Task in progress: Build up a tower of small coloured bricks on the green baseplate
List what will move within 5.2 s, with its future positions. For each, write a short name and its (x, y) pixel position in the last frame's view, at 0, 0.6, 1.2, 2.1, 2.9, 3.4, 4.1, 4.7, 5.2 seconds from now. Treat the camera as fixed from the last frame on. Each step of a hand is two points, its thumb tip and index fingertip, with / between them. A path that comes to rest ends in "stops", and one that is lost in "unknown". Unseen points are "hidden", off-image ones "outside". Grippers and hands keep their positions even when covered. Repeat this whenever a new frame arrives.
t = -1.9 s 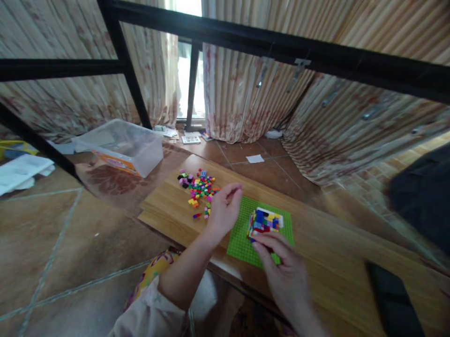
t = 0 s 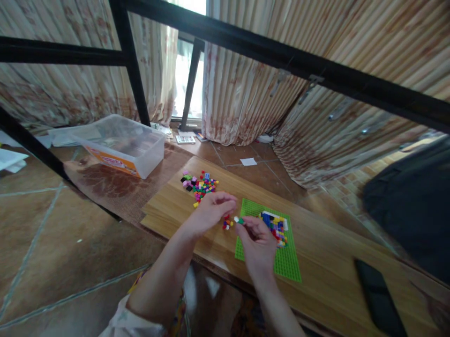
small green brick: (241, 222) (256, 227) (297, 231) (283, 221) (285, 221) (285, 221) (282, 221) hidden hidden
left hand: (238, 203)/(238, 204) (258, 224)/(254, 225) (246, 211)/(245, 211) (247, 211)/(245, 211) (244, 210)/(244, 210) (244, 210)/(243, 210) (244, 210)/(243, 211) stops
right hand: (238, 224)/(241, 221) (254, 232)/(257, 226) (297, 235)/(296, 232) (283, 220)/(280, 218) (287, 219)/(281, 221) (287, 220)/(283, 221) (282, 220)/(281, 219) (281, 221)/(277, 213) (281, 219)/(277, 213)

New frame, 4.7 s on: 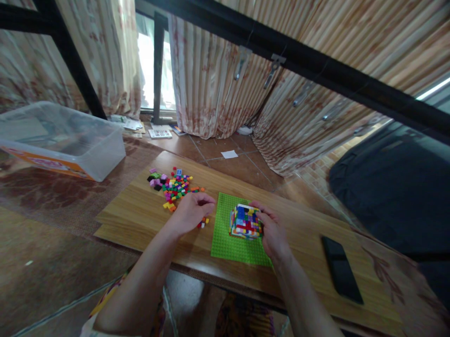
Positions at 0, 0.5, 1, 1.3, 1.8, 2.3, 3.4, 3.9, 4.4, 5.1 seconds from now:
small white brick: hidden hidden (220, 207) (227, 211) (236, 229) (240, 232) (247, 224) (246, 213) (246, 213) hidden
left hand: (215, 207)/(217, 208) (218, 208)/(219, 210) (225, 208)/(224, 205) (231, 214)/(232, 204) (240, 229)/(241, 220) (245, 233)/(246, 225) (245, 224)/(245, 219) (234, 214)/(232, 214) (234, 216)/(234, 216) (240, 225)/(245, 224)
right hand: (256, 213)/(252, 205) (255, 212)/(252, 205) (264, 211)/(261, 204) (241, 217)/(234, 211) (236, 233)/(231, 228) (243, 236)/(238, 232) (252, 227)/(248, 225) (248, 213)/(245, 215) (248, 212)/(246, 215) (248, 216)/(241, 217)

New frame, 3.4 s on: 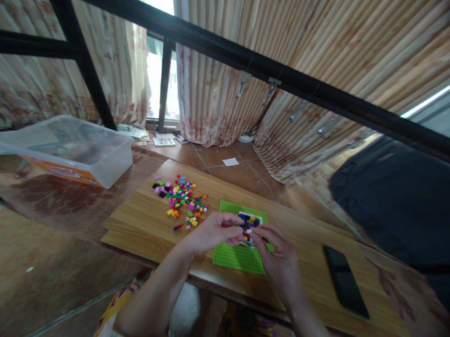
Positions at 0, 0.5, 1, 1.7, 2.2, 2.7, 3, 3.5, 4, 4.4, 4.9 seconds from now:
small white brick: (249, 231) (247, 221) (247, 220) hidden hidden hidden hidden hidden hidden hidden hidden
small white brick: hidden hidden hidden hidden hidden (205, 234) (205, 235) (209, 257) hidden hidden hidden
tiny yellow brick: hidden hidden hidden hidden (208, 228) (208, 228) (208, 228) (208, 228) (208, 228) (208, 228) (213, 236)
left hand: (247, 231)/(246, 227) (236, 221)/(234, 221) (236, 224)/(235, 223) (242, 232)/(247, 231) (220, 207)/(220, 205) (199, 195)/(200, 194) (200, 196)/(201, 194) (208, 201)/(210, 201) (208, 201)/(210, 201) (202, 197)/(204, 195) (204, 199)/(207, 198)
right hand: (254, 234)/(249, 233) (249, 221)/(246, 222) (250, 220)/(247, 223) (249, 224)/(243, 224) (230, 263)/(222, 257) (209, 236)/(202, 232) (208, 236)/(202, 236) (243, 241)/(242, 241) (193, 277)/(187, 266) (215, 235)/(210, 228) (214, 238)/(210, 238)

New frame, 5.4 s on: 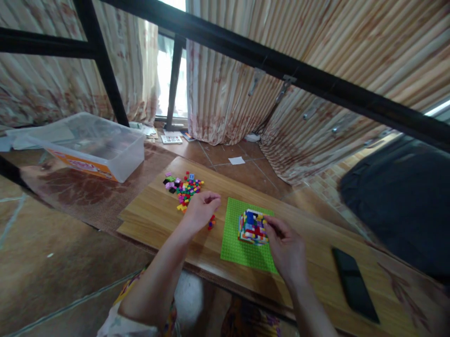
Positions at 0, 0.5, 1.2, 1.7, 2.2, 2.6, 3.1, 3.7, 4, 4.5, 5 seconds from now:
yellow brick: hidden hidden hidden hidden hidden (203, 220) (201, 218) (242, 231) (274, 228) (258, 220) (257, 219)
left hand: (221, 201)/(222, 201) (227, 206)/(230, 207) (227, 206)/(231, 209) (226, 207)/(231, 210) (217, 195)/(220, 194) (203, 186)/(206, 184) (203, 187)/(206, 185) (212, 192)/(214, 191) (220, 198)/(221, 197) (225, 201)/(227, 202) (228, 204)/(231, 206)
right hand: (267, 224)/(261, 219) (259, 217)/(255, 217) (264, 213)/(265, 209) (259, 214)/(257, 212) (271, 221)/(266, 216) (218, 232)/(212, 228) (204, 220)/(203, 218) (243, 234)/(243, 232) (276, 232)/(273, 228) (260, 222)/(259, 224) (257, 222)/(256, 222)

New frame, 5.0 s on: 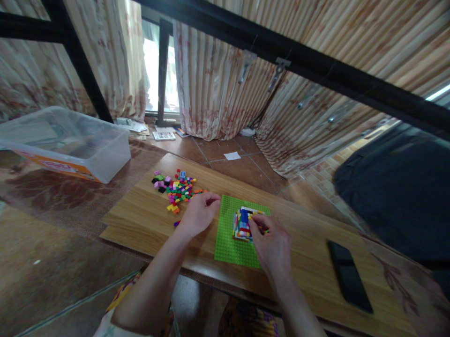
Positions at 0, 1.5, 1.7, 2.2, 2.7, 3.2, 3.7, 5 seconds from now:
small red brick: hidden hidden hidden (201, 214) (203, 217) (207, 220) (257, 226) (256, 219)
left hand: (220, 203)/(224, 205) (224, 208)/(229, 210) (223, 207)/(227, 209) (185, 178)/(192, 182) (169, 176)/(178, 179) (179, 177)/(185, 181) (193, 179)/(196, 184) (198, 181)/(200, 185)
right hand: (252, 221)/(250, 220) (258, 229)/(246, 220) (260, 229)/(249, 219) (210, 263)/(198, 256) (207, 221)/(205, 215) (211, 223)/(208, 219) (258, 224)/(255, 219) (260, 224)/(256, 218)

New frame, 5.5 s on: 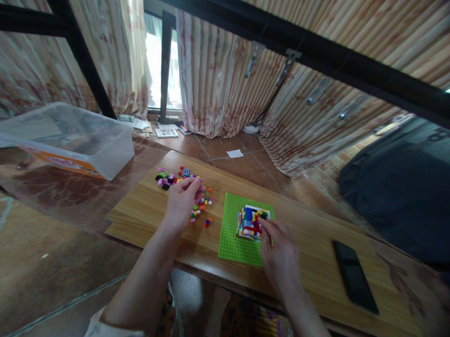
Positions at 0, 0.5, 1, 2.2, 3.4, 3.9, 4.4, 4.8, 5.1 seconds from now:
light blue patterned brick: (186, 172) (186, 172) (186, 172) (186, 172) hidden (194, 198) (284, 279) (276, 222) (265, 216)
left hand: (203, 180)/(205, 182) (215, 188)/(217, 190) (241, 211)/(245, 209) (198, 178)/(203, 180) (114, 182)/(120, 176) (154, 177)/(159, 177) (288, 293)/(296, 278) (274, 238)/(278, 228) (265, 221)/(267, 217)
right hand: (264, 228)/(257, 220) (263, 230)/(254, 219) (264, 232)/(251, 219) (226, 231)/(219, 226) (182, 171)/(183, 173) (199, 196)/(192, 191) (294, 286)/(276, 267) (300, 259)/(288, 251) (302, 257)/(293, 251)

